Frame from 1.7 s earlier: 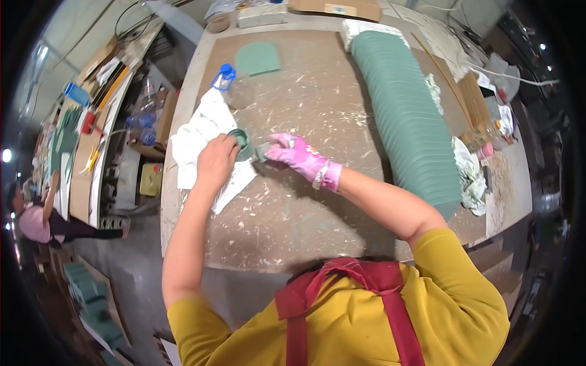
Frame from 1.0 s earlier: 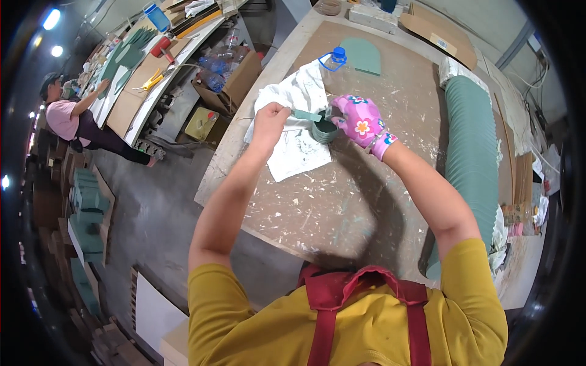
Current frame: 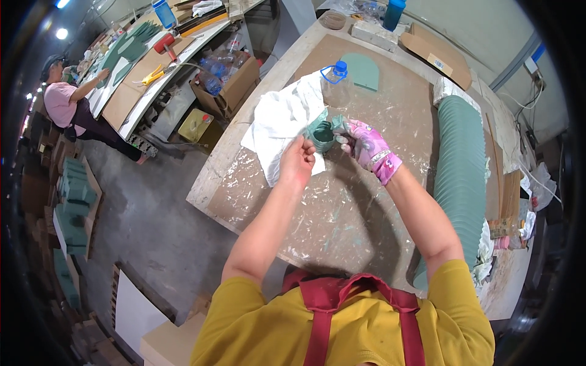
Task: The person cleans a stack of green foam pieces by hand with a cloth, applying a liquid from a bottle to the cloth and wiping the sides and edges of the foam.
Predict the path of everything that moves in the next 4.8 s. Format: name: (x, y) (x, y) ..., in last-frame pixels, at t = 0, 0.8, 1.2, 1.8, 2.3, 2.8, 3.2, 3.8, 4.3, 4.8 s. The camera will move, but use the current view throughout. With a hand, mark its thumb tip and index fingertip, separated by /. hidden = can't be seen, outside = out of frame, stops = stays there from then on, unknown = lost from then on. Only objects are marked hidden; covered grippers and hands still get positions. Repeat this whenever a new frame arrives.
small green-stained sponge: (339, 124) (336, 131) (336, 132) (335, 134) (355, 165) (479, 270) (469, 263) (441, 258) hidden hidden
left hand: (301, 137)/(303, 140) (306, 142)/(309, 145) (302, 143)/(305, 146) (298, 142)/(301, 145) (296, 133)/(294, 135) (398, 257)/(404, 217) (421, 272)/(414, 230) (417, 271)/(412, 235) (412, 273)/(407, 246) (411, 272)/(410, 250)
right hand: (345, 125)/(339, 123) (343, 130)/(335, 129) (344, 132)/(337, 132) (344, 131)/(336, 131) (371, 167)/(356, 162) (477, 272)/(484, 262) (462, 268)/(471, 257) (439, 273)/(446, 257) (438, 268)/(440, 255) (425, 267)/(426, 258)

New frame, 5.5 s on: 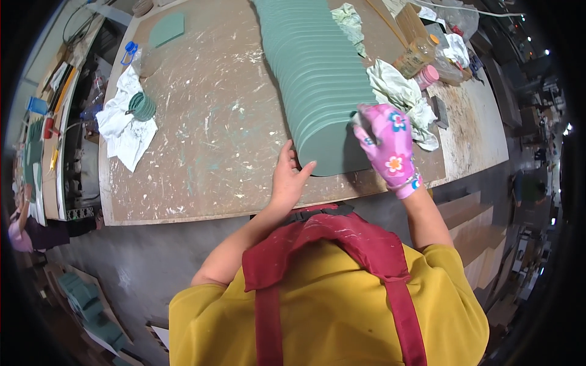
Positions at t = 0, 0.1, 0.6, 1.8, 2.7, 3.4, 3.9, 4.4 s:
small green-stained sponge: (357, 119) (387, 111) (386, 96) (331, 60) hidden hidden hidden hidden
right hand: (368, 119)/(373, 104) (385, 115)/(392, 104) (376, 104)/(377, 87) (335, 82)/(323, 65) (298, 105)/(289, 99) (291, 79)/(284, 74) (298, 89)/(289, 86) (311, 69)/(307, 59)

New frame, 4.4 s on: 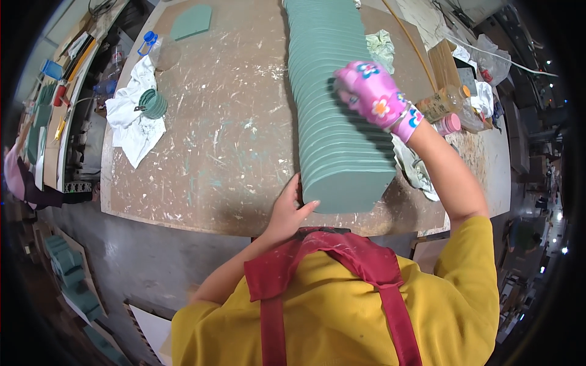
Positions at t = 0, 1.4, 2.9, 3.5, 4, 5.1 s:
small green-stained sponge: hidden (376, 131) hidden (350, 88) hidden hidden
left hand: (315, 205)/(300, 173) (314, 199)/(287, 164) (318, 198)/(295, 166) (318, 203)/(294, 169) (316, 204)/(293, 169) (323, 204)/(301, 172)
right hand: (332, 106)/(330, 93) (386, 131)/(391, 120) (327, 100)/(315, 84) (360, 87)/(358, 72) (329, 80)/(320, 71) (287, 76)/(282, 76)

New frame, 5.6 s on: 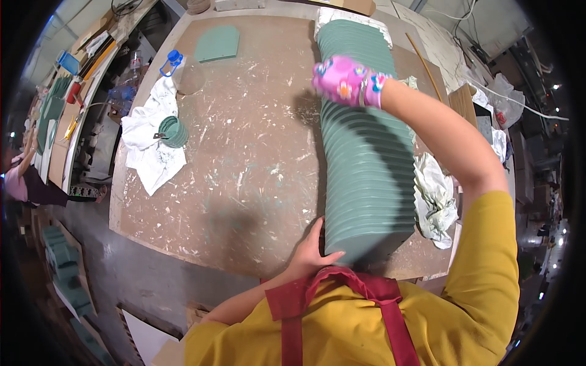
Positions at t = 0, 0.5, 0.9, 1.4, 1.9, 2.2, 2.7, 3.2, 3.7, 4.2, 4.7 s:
small green-stained sponge: hidden hidden hidden hidden hidden hidden hidden hidden (393, 135) (378, 150) (412, 122)
right hand: (317, 95)/(312, 93) (320, 80)/(317, 78) (318, 79)/(318, 73) (338, 72)/(338, 69) (347, 90)/(341, 82) (342, 111)/(336, 102) (356, 96)/(350, 86) (376, 95)/(368, 109) (393, 146)/(395, 131) (397, 148)/(394, 138) (411, 118)/(416, 116)

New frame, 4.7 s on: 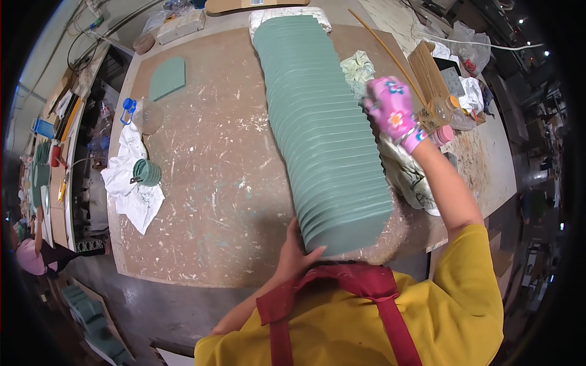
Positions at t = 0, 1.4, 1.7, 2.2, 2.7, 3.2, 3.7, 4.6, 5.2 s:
small green-stained sponge: (368, 99) hidden (297, 85) (328, 69) (349, 178) (378, 190) (402, 200) hidden hidden
left hand: (324, 248)/(294, 216) (324, 250)/(297, 215) (325, 250)/(297, 215) (323, 251)/(292, 217) (323, 243)/(296, 211) (323, 235)/(297, 210) stops
right hand: (366, 96)/(371, 92) (325, 86)/(326, 79) (312, 77)/(308, 74) (333, 72)/(334, 64) (353, 189)/(348, 175) (334, 229)/(325, 219) (397, 209)/(405, 191) (362, 213)/(361, 196) (368, 202)/(357, 188)

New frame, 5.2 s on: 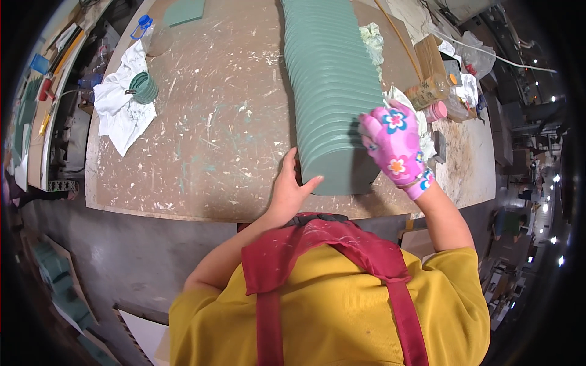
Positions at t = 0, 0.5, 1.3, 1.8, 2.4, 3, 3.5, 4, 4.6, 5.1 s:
small green-stained sponge: hidden (361, 104) (355, 13) (357, 14) (359, 15) (351, 24) hidden hidden (315, 8) (356, 15)
left hand: (319, 178)/(294, 150) (316, 182)/(291, 148) (243, 52)/(235, 32) (243, 54)/(232, 35) (246, 53)/(235, 35) (243, 52)/(233, 35) (244, 54)/(235, 36) (245, 53)/(238, 36) (261, 38)/(252, 21) (263, 36)/(253, 21)
right hand: (372, 139)/(364, 121) (377, 96)/(359, 94) (353, 17)/(353, 15) (286, 30)/(281, 30) (361, 17)/(359, 9) (355, 25)/(358, 19) (293, 14)/(289, 12) (293, 6)/(289, 6) (321, 9)/(326, 6) (356, 18)/(361, 16)

